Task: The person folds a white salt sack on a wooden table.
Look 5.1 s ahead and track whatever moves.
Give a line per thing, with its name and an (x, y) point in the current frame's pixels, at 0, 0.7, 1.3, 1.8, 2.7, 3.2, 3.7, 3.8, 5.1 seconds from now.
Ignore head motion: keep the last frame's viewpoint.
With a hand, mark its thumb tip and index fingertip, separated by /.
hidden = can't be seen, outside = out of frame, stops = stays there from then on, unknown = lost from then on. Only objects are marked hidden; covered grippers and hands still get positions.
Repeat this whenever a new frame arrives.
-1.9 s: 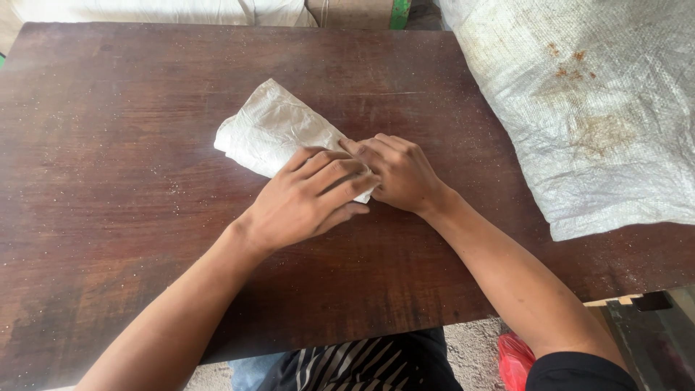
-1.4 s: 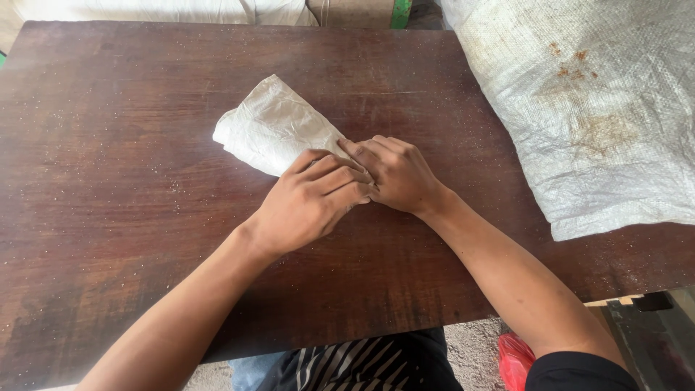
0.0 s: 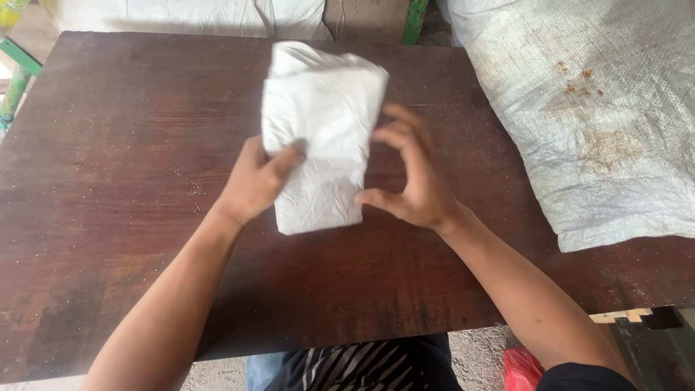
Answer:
folded white sack bundle: (320, 139) (389, 127) (437, 179) (651, 280) outside hidden hidden hidden hidden
large stained woven sack: (597, 113) (597, 113) (597, 113) (597, 113) (644, 135) (658, 121) (652, 110) (650, 108) (657, 145)
left hand: (302, 150)/(299, 168) (319, 146)/(326, 125) (389, 171)/(352, 118) (649, 239)/(634, 170) outside outside outside outside (579, 181)/(612, 141)
right hand: (358, 203)/(369, 138) (421, 118)/(423, 104) (508, 223)/(503, 153) (688, 337)/(683, 291) outside (680, 208)/outside (664, 168)/(687, 157) (663, 167)/(685, 156) outside

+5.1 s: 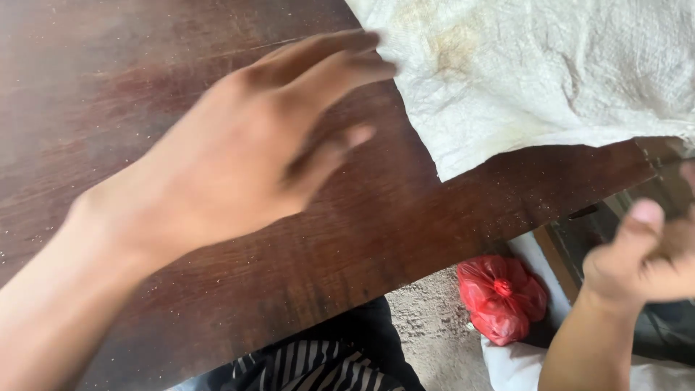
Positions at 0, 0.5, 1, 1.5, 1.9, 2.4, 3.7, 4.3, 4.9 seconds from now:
left hand: (367, 144)/(392, 80) (195, 236)/(211, 194) (72, 260)/(98, 221) (5, 268)/(29, 228) outside outside outside outside outside
right hand: (654, 210)/(680, 181) (480, 198)/(471, 186) (347, 201)/(339, 149) (238, 109)/(228, 72) (126, 10)/outside outside outside outside outside

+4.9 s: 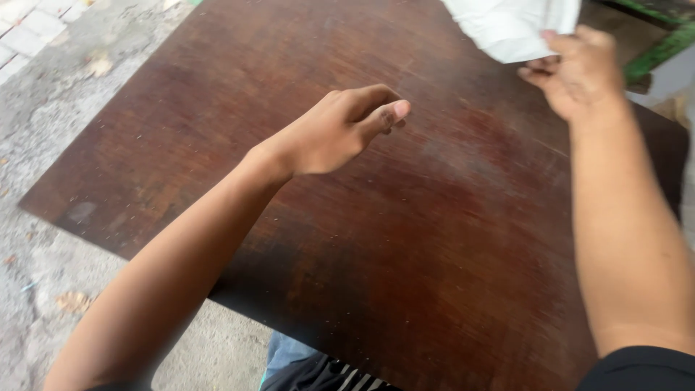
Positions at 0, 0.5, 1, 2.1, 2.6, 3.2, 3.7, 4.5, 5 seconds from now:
white salt sack with blue print: (510, 24) (525, 31) (490, 31) (461, 106) (390, 138) (449, 120) (442, 137) (449, 125) (448, 128)
left hand: (404, 105)/(401, 108) (496, 9)/(502, 20) outside (498, 197)/(488, 206) (563, 280)/(556, 231) (445, 117)/(432, 75) (445, 107)/(430, 66) (435, 127)/(422, 91) (413, 79)/(402, 46)
right hand: (545, 33)/(539, 28) (583, 50)/(574, 41) (567, 77)/(553, 68) (654, 191)/(636, 191) (669, 228)/outside (650, 273)/(608, 215) (620, 285)/(611, 251) (572, 253)/(607, 207) (547, 250)/(568, 231)

